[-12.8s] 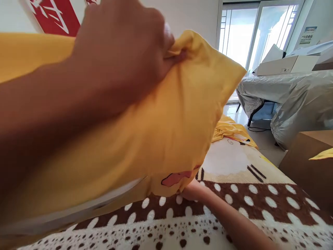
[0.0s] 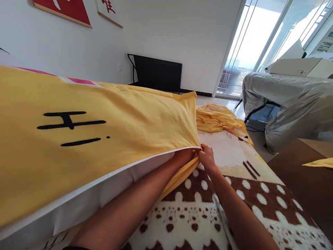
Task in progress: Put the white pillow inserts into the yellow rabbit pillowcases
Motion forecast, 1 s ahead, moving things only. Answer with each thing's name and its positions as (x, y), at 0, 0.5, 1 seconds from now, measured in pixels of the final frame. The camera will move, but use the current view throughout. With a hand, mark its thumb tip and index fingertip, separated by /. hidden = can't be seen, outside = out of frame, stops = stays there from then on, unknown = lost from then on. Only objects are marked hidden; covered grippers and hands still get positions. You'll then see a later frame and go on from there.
pillow in yellow rabbit pillowcase: (94, 146) (92, 145) (69, 138)

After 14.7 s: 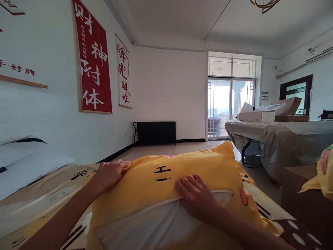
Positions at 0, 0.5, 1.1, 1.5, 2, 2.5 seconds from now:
pillow in yellow rabbit pillowcase: (169, 198) (173, 194) (176, 198) (175, 199) (177, 198) (179, 195)
left hand: (126, 169)/(130, 169) (185, 222)/(186, 201) (158, 212)/(159, 211) (154, 185)/(156, 187) (161, 186)/(160, 193) (163, 187)/(159, 196)
right hand: (183, 195)/(177, 188) (184, 185)/(180, 190) (184, 193)/(180, 195) (184, 188)/(179, 189) (180, 196)/(175, 199) (206, 179)/(200, 177)

